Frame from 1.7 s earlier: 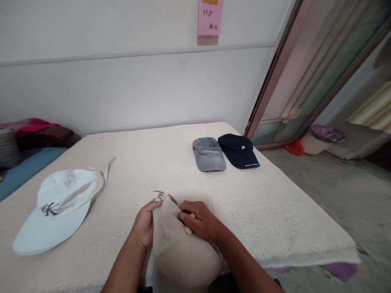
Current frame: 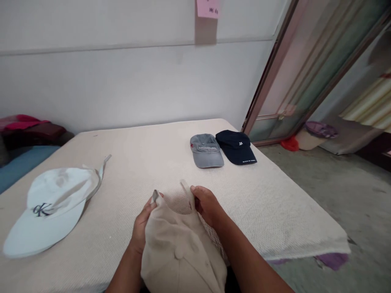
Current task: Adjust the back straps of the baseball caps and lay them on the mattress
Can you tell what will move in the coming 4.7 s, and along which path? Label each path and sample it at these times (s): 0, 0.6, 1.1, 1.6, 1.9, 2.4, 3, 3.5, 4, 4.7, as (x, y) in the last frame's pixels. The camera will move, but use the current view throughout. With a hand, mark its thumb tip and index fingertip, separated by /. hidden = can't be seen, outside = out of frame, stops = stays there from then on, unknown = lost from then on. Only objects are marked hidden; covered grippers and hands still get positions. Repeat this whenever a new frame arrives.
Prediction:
beige baseball cap: (182, 248) (173, 231) (179, 206) (144, 179) (57, 151) (57, 173) (56, 202) stops
gray denim "Always" cap: (206, 150) (206, 150) (206, 150) (206, 150) (206, 150) (206, 150) (206, 150) (206, 150) (206, 152) (192, 212)
left hand: (157, 202)/(159, 196) (146, 196)/(155, 194) (155, 236)/(155, 230) (116, 206)/(110, 205) (40, 193)/(27, 196) unknown
right hand: (191, 186)/(192, 196) (194, 184)/(192, 183) (204, 177)/(198, 170) (193, 181)/(188, 179) (189, 184)/(186, 184) (186, 187)/(185, 186) (190, 188)/(191, 188) (217, 183)/(217, 182) (225, 183)/(225, 182) (207, 186)/(205, 185)

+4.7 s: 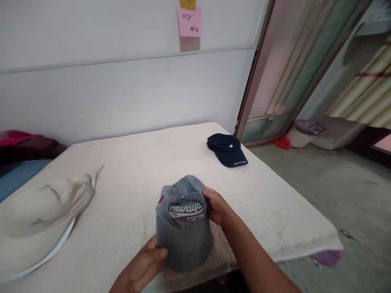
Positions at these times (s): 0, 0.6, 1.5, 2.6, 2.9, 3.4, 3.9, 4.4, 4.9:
gray denim "Always" cap: (183, 220) (163, 233) (160, 246) (171, 259) (170, 265) (171, 265) (173, 268) stops
left hand: (168, 247)/(174, 234) (146, 223)/(151, 210) (129, 213)/(139, 209) (157, 218)/(158, 208) (156, 213)/(157, 212) (156, 214)/(157, 214) stops
right hand: (196, 192)/(195, 190) (180, 214)/(174, 205) (184, 211)/(180, 206) (166, 208)/(161, 206) (163, 210)/(160, 209) (163, 210)/(158, 209) (165, 220)/(162, 215) (164, 218)/(161, 215) (165, 219)/(165, 217)

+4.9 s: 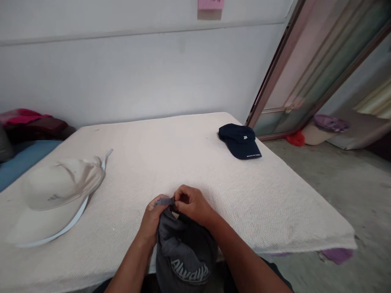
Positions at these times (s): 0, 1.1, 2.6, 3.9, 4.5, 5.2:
gray denim "Always" cap: (185, 252) (186, 254) (187, 254) (179, 246) (167, 238) (183, 209)
left hand: (170, 201)/(170, 201) (172, 201)/(171, 200) (170, 200)/(170, 200) (156, 198)/(155, 200) (142, 186)/(149, 190) (158, 205)/(168, 200)
right hand: (177, 204)/(177, 202) (178, 203)/(177, 204) (182, 199)/(181, 201) (190, 185)/(192, 190) (177, 221)/(172, 216) (212, 171)/(207, 168)

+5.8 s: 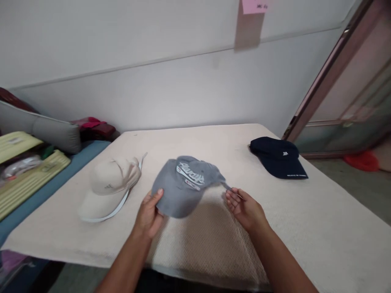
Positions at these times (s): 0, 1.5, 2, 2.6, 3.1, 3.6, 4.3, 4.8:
gray denim "Always" cap: (185, 184) hidden hidden (106, 182) stops
navy baseball cap: (279, 157) (279, 157) (279, 157) (279, 157) (279, 157) (260, 161) (208, 226) (200, 235)
right hand: (235, 191)/(234, 190) (219, 195)/(219, 196) (222, 196)/(221, 196) (272, 196)/(272, 194) (328, 203)/(324, 200) (304, 201)/(302, 198) (232, 199)/(226, 198) (217, 193)/(215, 199)

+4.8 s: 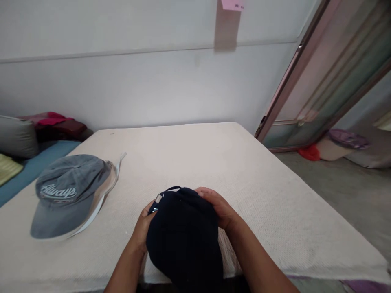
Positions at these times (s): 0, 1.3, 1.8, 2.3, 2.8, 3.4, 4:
navy baseball cap: (185, 236) (194, 258) (197, 257) (197, 258) (191, 249) (186, 236) (198, 220)
left hand: (163, 209)/(161, 200) (186, 208)/(190, 205) (191, 209)/(195, 204) (186, 211)/(189, 203) (169, 202)/(169, 198) (162, 196)/(168, 195) (173, 235)/(175, 224)
right hand: (199, 192)/(198, 198) (188, 207)/(179, 202) (194, 193)/(195, 201) (192, 203)/(193, 210) (206, 188)/(208, 192) (204, 196)/(197, 189) (218, 182)/(218, 180)

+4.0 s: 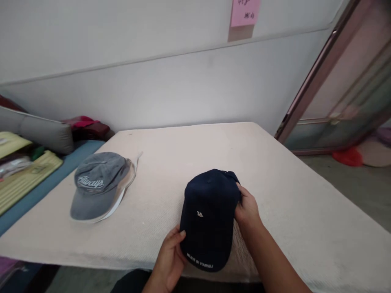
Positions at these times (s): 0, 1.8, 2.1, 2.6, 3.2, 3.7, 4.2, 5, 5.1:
navy baseball cap: (209, 218) (93, 184) stops
left hand: (185, 229)/(187, 219) (99, 227)/(95, 237) (147, 230)/(147, 236) (151, 230)/(150, 238) (152, 228)/(151, 236) (153, 226)/(150, 238) (153, 226)/(150, 239) (151, 229)/(148, 240) (152, 229)/(151, 243)
right hand: (231, 182)/(230, 180) (211, 203)/(214, 202) (210, 212)/(213, 207) (208, 215)/(209, 211) (208, 222)/(205, 217) (211, 226)/(207, 221) (211, 226)/(208, 222) (226, 232)/(224, 228) (230, 235)/(228, 234)

